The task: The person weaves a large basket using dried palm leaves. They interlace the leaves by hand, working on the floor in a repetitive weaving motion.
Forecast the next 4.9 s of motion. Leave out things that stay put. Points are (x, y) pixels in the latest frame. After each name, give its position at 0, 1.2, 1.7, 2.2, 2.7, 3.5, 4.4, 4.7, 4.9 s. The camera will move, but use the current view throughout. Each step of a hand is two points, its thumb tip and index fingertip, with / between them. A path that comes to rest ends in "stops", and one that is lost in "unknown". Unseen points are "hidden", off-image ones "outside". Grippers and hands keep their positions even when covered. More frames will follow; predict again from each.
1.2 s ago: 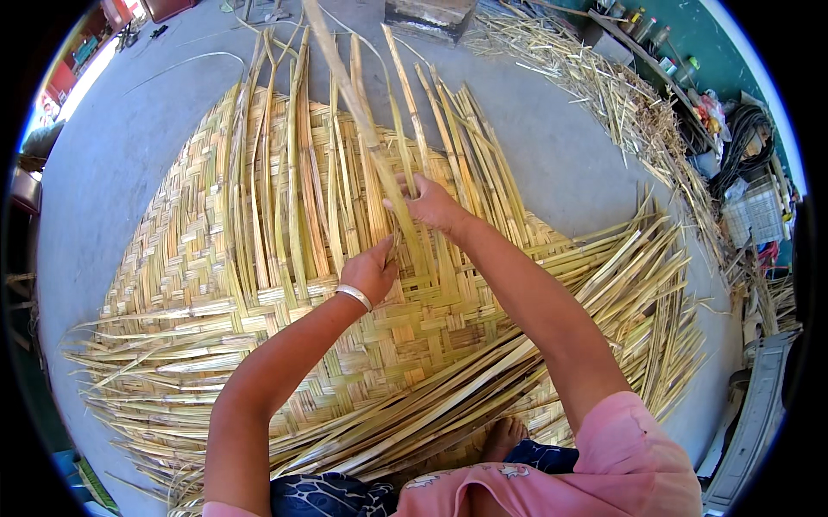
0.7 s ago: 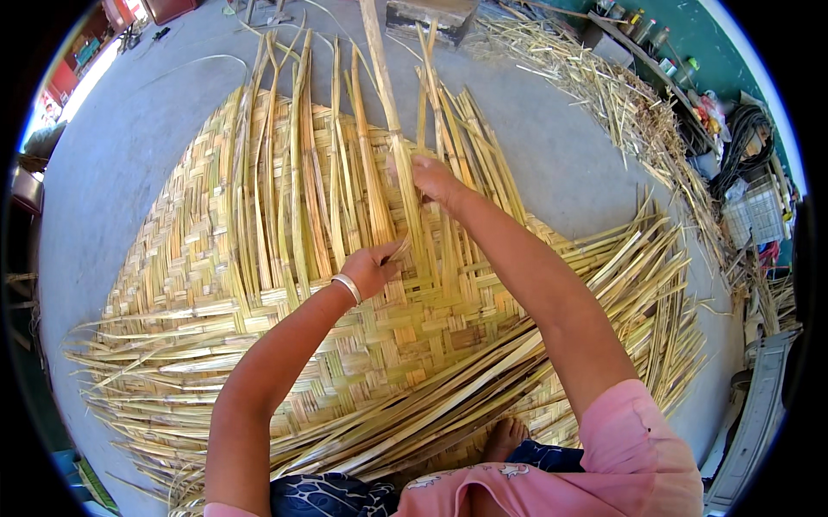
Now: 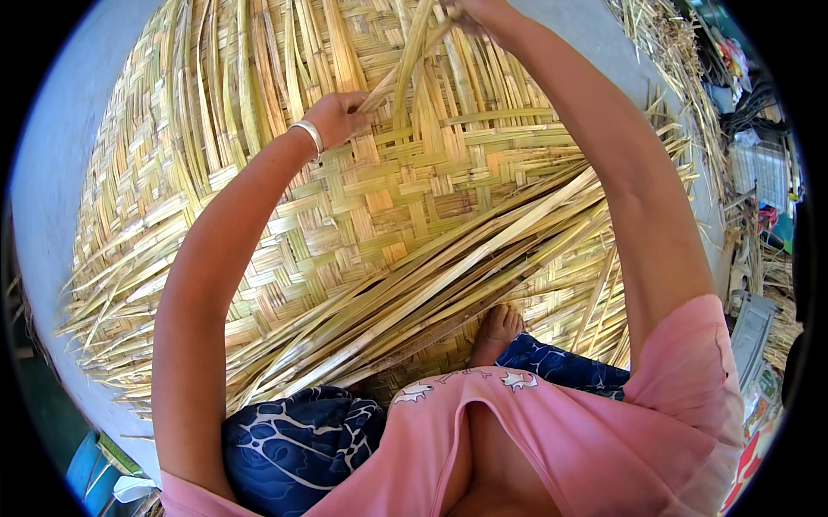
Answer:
long dried palm leaf strip: (433, 36) (556, 84) (548, 98) (533, 104) stops
left hand: (373, 118)/(372, 105) (376, 157)/(367, 119) (374, 159)/(369, 126) (391, 90)/(386, 80) (422, 67)/(400, 61) (411, 77)/(390, 64) (388, 86)/(370, 76) (402, 85)/(384, 88) (390, 86)/(376, 86)
right hand: outside/(447, 3) (434, 104)/(452, 97) (442, 107)/(442, 100) (483, 163)/(469, 138) (442, 168)/(428, 145) (447, 188)/(426, 160) (436, 186)/(419, 169) (433, 198)/(417, 177) (433, 202)/(414, 181)

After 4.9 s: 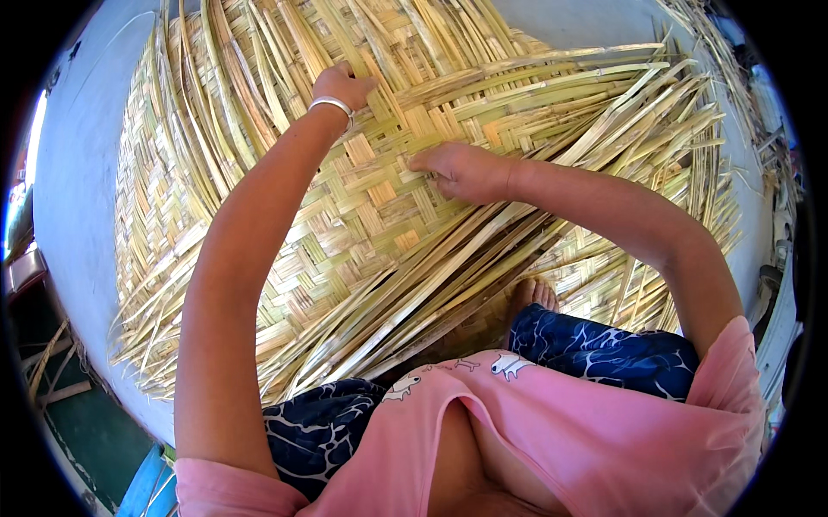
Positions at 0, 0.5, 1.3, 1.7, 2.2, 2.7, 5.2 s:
long pale palm leaf strip: (459, 252) (459, 252) (459, 252) (459, 252) (447, 269) (489, 245) (233, 215)
left hand: (373, 77)/(360, 80) (339, 122)/(330, 112) (316, 302)/(318, 307) (302, 299)/(311, 310) (373, 312)/(367, 292) (406, 320)/(400, 314) (175, 248)/(178, 247)
right hand: (436, 184)/(415, 166) (441, 190)/(423, 176) (463, 218)/(450, 200) (481, 144)/(472, 130) (509, 181)/(510, 183) (500, 211)/(482, 222) unknown

